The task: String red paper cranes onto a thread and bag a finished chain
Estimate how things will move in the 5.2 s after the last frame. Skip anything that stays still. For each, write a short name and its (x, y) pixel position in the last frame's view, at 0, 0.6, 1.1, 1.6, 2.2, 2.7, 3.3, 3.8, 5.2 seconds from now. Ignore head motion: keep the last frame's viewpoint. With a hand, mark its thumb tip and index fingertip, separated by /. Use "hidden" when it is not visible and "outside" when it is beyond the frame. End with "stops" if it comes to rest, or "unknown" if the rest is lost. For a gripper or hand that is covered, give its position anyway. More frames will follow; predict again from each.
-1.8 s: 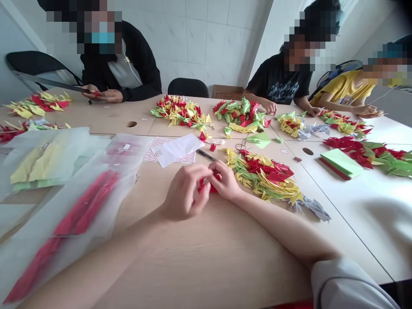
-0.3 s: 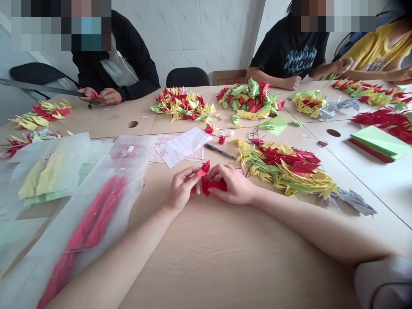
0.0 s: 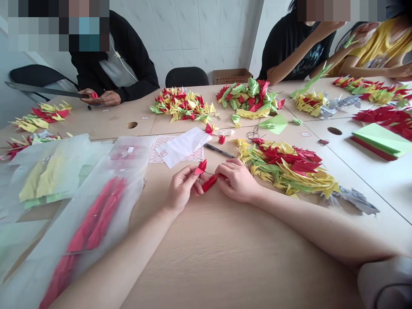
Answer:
left hand: (202, 171)/(204, 174) (211, 182)/(214, 180) (209, 182)/(213, 181) (207, 183)/(211, 183) (208, 182)/(212, 180) (208, 182)/(211, 182) (209, 179)/(207, 180) (212, 182)/(211, 183) (209, 178)/(210, 178)
right hand: (221, 179)/(218, 180) (215, 179)/(215, 180) (216, 180)/(215, 180) (217, 178)/(214, 180) (217, 180)/(215, 178) (217, 180)/(215, 181) (214, 187)/(215, 175) (216, 179)/(213, 178) (217, 179)/(215, 180)

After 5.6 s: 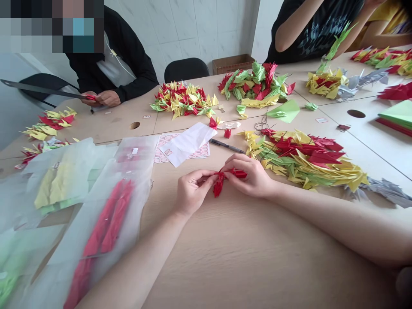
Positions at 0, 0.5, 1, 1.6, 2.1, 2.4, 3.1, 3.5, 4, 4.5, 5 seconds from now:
stack of red paper cranes on thread: (220, 183) (220, 182) (224, 184) (224, 185) (226, 186) (222, 186) (206, 179) (208, 186) (209, 186) (212, 186) (213, 185)
left hand: (218, 178)/(218, 175) (216, 177)/(216, 178) (211, 171)/(210, 171) (219, 177)/(215, 176) (220, 178)/(220, 180) (228, 189)/(224, 172) (206, 183)/(212, 171) (210, 180)/(216, 190) (207, 170)/(217, 196) (211, 172)/(220, 197) (217, 191)/(224, 190)
right hand: (228, 174)/(225, 175) (229, 172)/(227, 176) (225, 177)/(219, 159) (220, 179)/(222, 176) (222, 176)/(225, 179) (225, 171)/(226, 174) (231, 157)/(232, 160) (229, 162)/(230, 165) (225, 178)/(222, 177) (223, 182)/(225, 179) (223, 167)/(225, 172)

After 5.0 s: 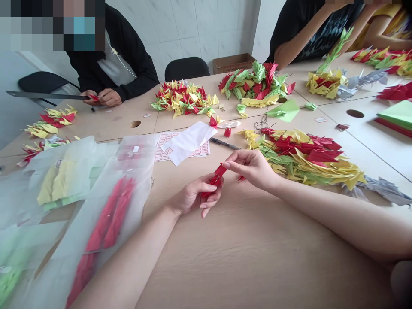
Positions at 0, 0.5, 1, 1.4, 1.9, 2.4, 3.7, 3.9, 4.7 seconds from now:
stack of red paper cranes on thread: (213, 182) (214, 181) (213, 181) (212, 182) (213, 184) (212, 184) (215, 166) (216, 168) (222, 168)
left hand: (217, 188)/(223, 188) (210, 187)/(219, 191) (213, 188)/(217, 191) (209, 168)/(219, 188) (211, 168)/(223, 187) (217, 174)/(219, 189) (214, 168)/(215, 165) (215, 170)/(216, 168) (212, 169)/(212, 174)
right hand: (223, 164)/(224, 169) (223, 163)/(225, 168) (222, 169)/(224, 173) (221, 170)/(222, 175) (221, 171)/(221, 175) (228, 164)/(227, 168) (226, 158)/(229, 163) (226, 159)/(228, 163) (225, 173)/(220, 163)

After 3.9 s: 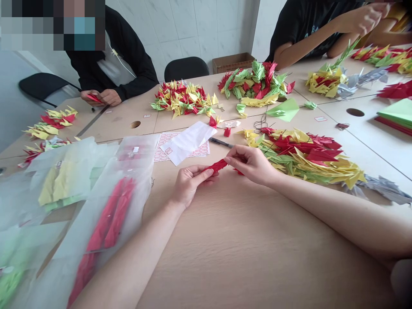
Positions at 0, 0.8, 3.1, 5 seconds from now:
stack of red paper cranes on thread: (216, 167) (221, 168) (217, 174) (193, 179)
left hand: (214, 170)/(215, 168) (211, 169)/(212, 174) (214, 173)/(213, 179) (187, 172)/(185, 181)
right hand: (226, 159)/(227, 163) (224, 173)/(219, 163) (250, 192)/(232, 190) unknown

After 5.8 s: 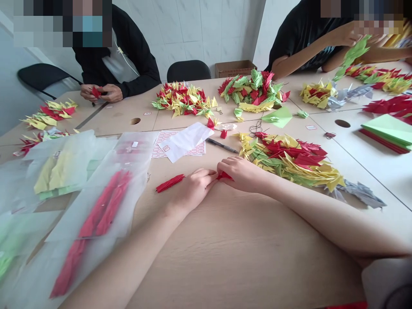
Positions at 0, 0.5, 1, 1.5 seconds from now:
small cluster of red paper cranes: (223, 175) (207, 172) (210, 170) (211, 170)
left hand: (217, 180)/(222, 178) (212, 175)/(211, 173) (215, 175)/(206, 169) (213, 175)/(206, 167)
right hand: (221, 177)/(222, 175) (228, 177)/(227, 174) (216, 174)/(213, 173) (220, 175)/(213, 172)

